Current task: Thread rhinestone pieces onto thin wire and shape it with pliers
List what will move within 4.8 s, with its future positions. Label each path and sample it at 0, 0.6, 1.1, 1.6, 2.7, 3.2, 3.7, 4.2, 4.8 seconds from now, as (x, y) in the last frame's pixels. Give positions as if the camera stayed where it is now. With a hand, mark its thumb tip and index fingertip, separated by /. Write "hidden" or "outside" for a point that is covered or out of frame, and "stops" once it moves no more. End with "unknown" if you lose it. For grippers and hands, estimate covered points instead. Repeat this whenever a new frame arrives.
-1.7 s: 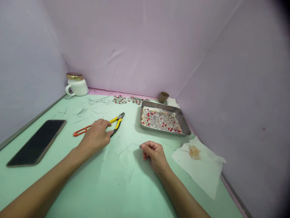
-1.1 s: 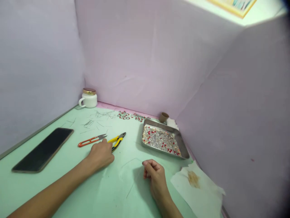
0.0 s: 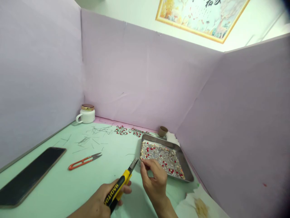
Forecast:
yellow and black pliers: (123, 180) (120, 182) (122, 179) (115, 173) (106, 162) (117, 179) (117, 176) (91, 149) (117, 180)
thin bent wire: (140, 160) (137, 162) (139, 161) (142, 160) (147, 160) (142, 162) (140, 165) (145, 161) (141, 163)
left hand: outside/(128, 192) (108, 209)/(121, 200) (103, 213)/(116, 202) (101, 203)/(119, 178) (106, 175)/(105, 174) (103, 212)/(123, 191) (101, 206)/(109, 207) (94, 162)/(96, 153) (101, 209)/(129, 180)
right hand: (143, 165)/(141, 163) (140, 168)/(138, 167) (142, 166)/(139, 168) (146, 163)/(143, 164) (150, 163)/(146, 165) (145, 167)/(140, 165) (143, 170)/(139, 168) (150, 167)/(147, 168) (142, 163)/(145, 170)

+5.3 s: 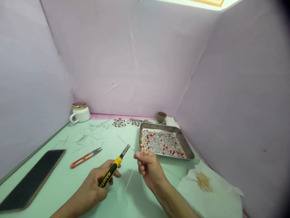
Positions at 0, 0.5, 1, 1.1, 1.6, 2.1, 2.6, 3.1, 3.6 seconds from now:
yellow and black pliers: (113, 168) (108, 163) (109, 164) (109, 164) (113, 169) (96, 152) (116, 172) (114, 169) (112, 166)
thin bent wire: (135, 154) (141, 150) (137, 154) (138, 154) (136, 155) (140, 150) (136, 155) stops
left hand: (102, 191)/(118, 179) (97, 187)/(118, 163) (100, 190)/(120, 167) (98, 190)/(120, 166) (101, 196)/(120, 181) (95, 166)/(102, 155) (102, 201)/(123, 180) (101, 198)/(122, 174) (102, 192)/(119, 171)
right hand: (137, 153)/(139, 158) (143, 150)/(143, 153) (138, 155)/(140, 158) (139, 154)/(140, 158) (136, 156)/(138, 160) (142, 151)/(142, 155) (138, 155)/(139, 159) stops

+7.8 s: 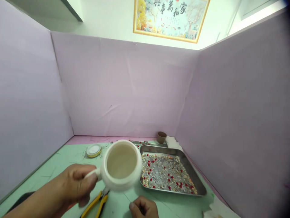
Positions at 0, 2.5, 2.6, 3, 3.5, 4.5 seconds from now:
round gold-rimmed lid: (94, 151) (94, 151) (94, 151) (97, 150) (103, 169) (100, 184)

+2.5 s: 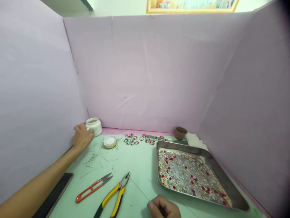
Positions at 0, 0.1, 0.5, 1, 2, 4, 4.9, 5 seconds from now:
thin bent wire: hidden hidden hidden hidden hidden hidden (146, 193) (150, 199)
round gold-rimmed lid: (110, 142) (110, 142) (112, 141) (121, 163) (120, 179) hidden (92, 120) (92, 120)
left hand: (99, 133)/(95, 125) (106, 144)/(112, 132) (112, 146)/(117, 135) (115, 174)/(129, 149) (114, 190)/(128, 171) unknown

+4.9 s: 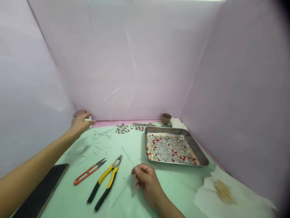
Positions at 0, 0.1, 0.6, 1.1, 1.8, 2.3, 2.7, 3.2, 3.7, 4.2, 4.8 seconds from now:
yellow and black pliers: (108, 176) (108, 176) (108, 176) (108, 176) (108, 176) (108, 176) (108, 176) (108, 176) (108, 176) (112, 176) (134, 203)
thin bent wire: (135, 167) (138, 170) (137, 197) (137, 198) (138, 198) (139, 200) (140, 194) (132, 202) (144, 188) (147, 178) (153, 178)
left hand: (98, 121)/(95, 118) (110, 145)/(110, 142) (135, 192)/(136, 202) (139, 197)/(138, 206) (139, 195)/(137, 208) (138, 198)/(134, 212) (136, 191)/(136, 193) (133, 197)/(130, 203) (120, 180)/(119, 181) (103, 196)/(109, 189) outside
right hand: (135, 168)/(133, 174) (137, 170)/(137, 177) (142, 196)/(138, 201) (140, 199)/(135, 195) (139, 200)/(136, 195) (140, 201)/(141, 202) (142, 189)/(143, 191) (134, 207)/(134, 208) (144, 189)/(144, 192) (149, 179)/(148, 181) (154, 177)/(154, 184)

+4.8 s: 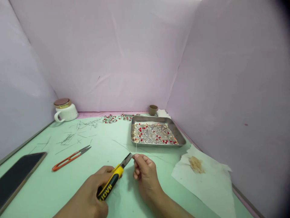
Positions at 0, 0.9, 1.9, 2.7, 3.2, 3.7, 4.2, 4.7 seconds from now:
yellow and black pliers: (114, 176) (112, 175) (109, 178) (111, 180) (101, 166) (88, 153) (90, 157) (94, 160)
thin bent wire: (135, 155) (135, 156) (132, 160) stops
left hand: (98, 210)/(118, 191) (98, 201)/(108, 189) (93, 209)/(110, 193) (92, 214)/(116, 188) (88, 186)/(101, 175) (81, 167)/(92, 156) (83, 170)/(92, 163) (89, 176)/(98, 167)
right hand: (136, 154)/(135, 161) (135, 156)/(133, 163) (133, 159)/(132, 166) (132, 158)/(130, 165) (133, 159)/(132, 166) stops

